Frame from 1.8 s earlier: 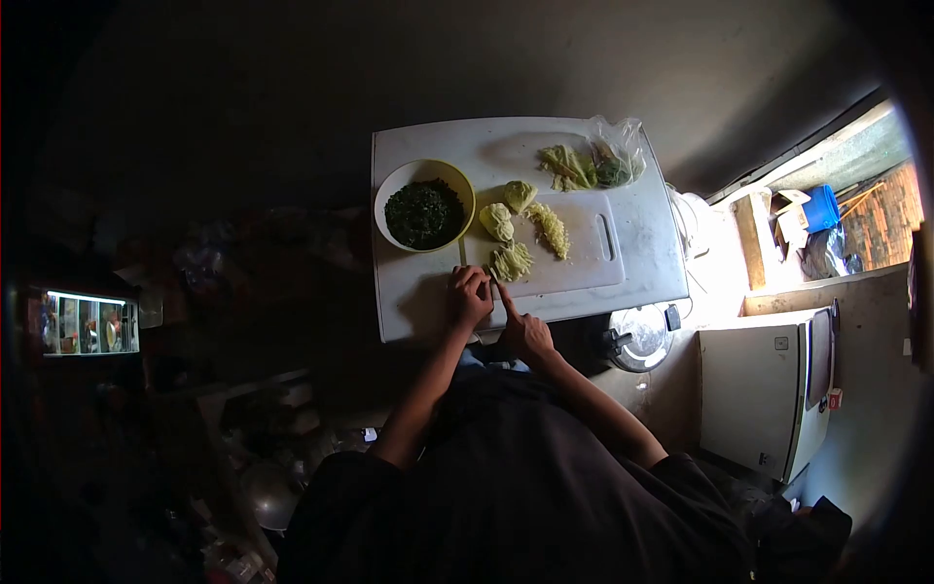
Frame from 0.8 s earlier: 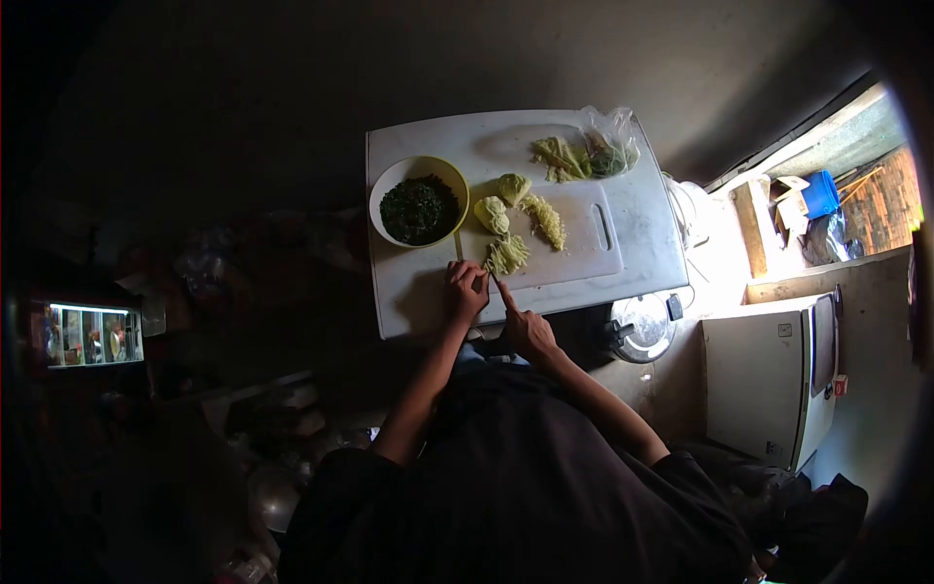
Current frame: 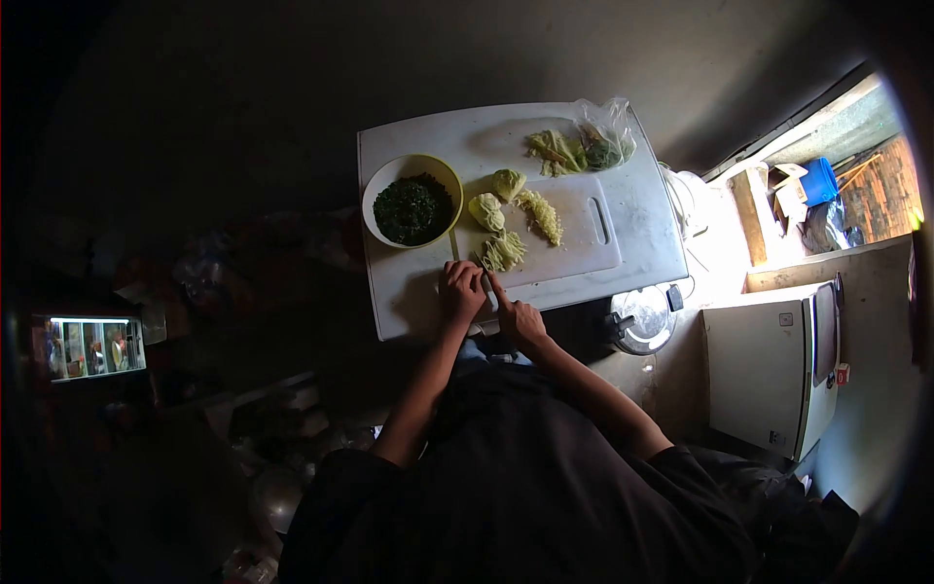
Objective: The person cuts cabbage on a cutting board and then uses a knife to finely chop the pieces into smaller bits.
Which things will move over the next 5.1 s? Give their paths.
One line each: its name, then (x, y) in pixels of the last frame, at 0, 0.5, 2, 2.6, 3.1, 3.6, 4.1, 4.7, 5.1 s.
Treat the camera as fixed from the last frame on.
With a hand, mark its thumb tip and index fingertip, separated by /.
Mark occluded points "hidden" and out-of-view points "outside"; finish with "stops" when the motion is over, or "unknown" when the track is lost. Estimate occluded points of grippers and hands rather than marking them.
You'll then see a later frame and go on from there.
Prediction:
right hand: (505, 310)/(496, 269) (514, 314)/(504, 273) (509, 318)/(499, 280) (508, 316)/(499, 278) (513, 321)/(501, 284) (515, 315)/(505, 278) (510, 321)/(500, 282) (509, 317)/(500, 278) (515, 307)/(523, 268)

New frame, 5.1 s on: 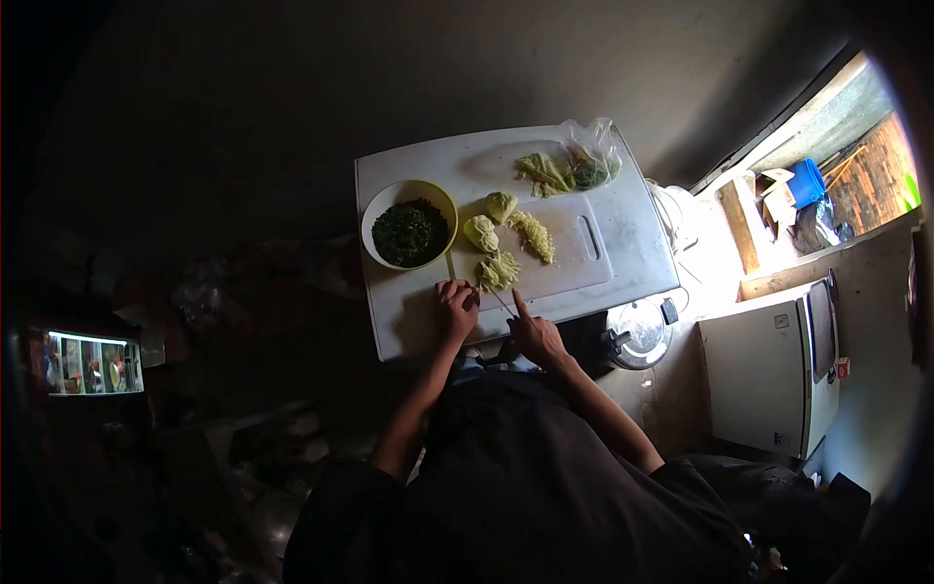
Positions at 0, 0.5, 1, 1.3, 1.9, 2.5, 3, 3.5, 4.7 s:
kitchen knife: (504, 304) (535, 269) (528, 273) (529, 274) (548, 269) (544, 279) (539, 278) (539, 282) (536, 286)
pile of cabbage strips: (498, 270) (498, 270) (496, 271) (498, 271) (504, 275) (502, 270) (497, 269) (484, 266) (476, 264)
left hand: (476, 289)/(472, 288) (478, 288)/(475, 285) (492, 285)/(491, 254) (494, 278)/(506, 248) (497, 276)/(516, 254) (500, 279)/(507, 262) (509, 277)/(501, 256) (488, 272)/(489, 255) (493, 269)/(491, 260)
right hand: (511, 323)/(517, 286) (548, 281)/(554, 281) (544, 286)/(545, 280) (545, 281)/(548, 280) (561, 283)/(564, 280) (553, 291)/(560, 291) (547, 292)/(553, 289) (553, 298)/(557, 295) (548, 302)/(552, 299)

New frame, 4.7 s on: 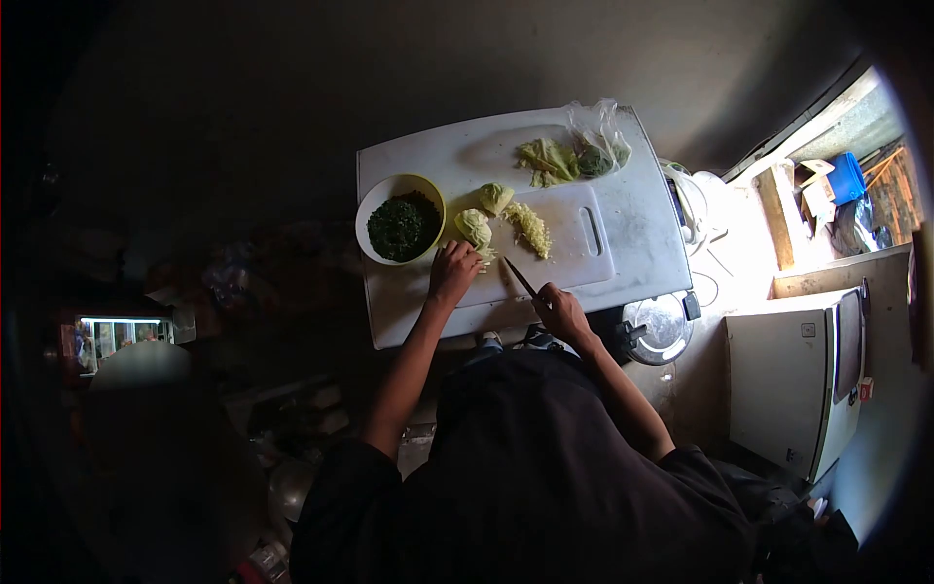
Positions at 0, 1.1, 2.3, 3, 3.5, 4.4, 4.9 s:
left hand: (481, 265)/(479, 255) (515, 259)/(511, 248) (518, 270)/(516, 257) stops
right hand: (537, 300)/(543, 297) (541, 297)/(549, 297) (558, 299)/(550, 277) (558, 304)/(540, 269) stops

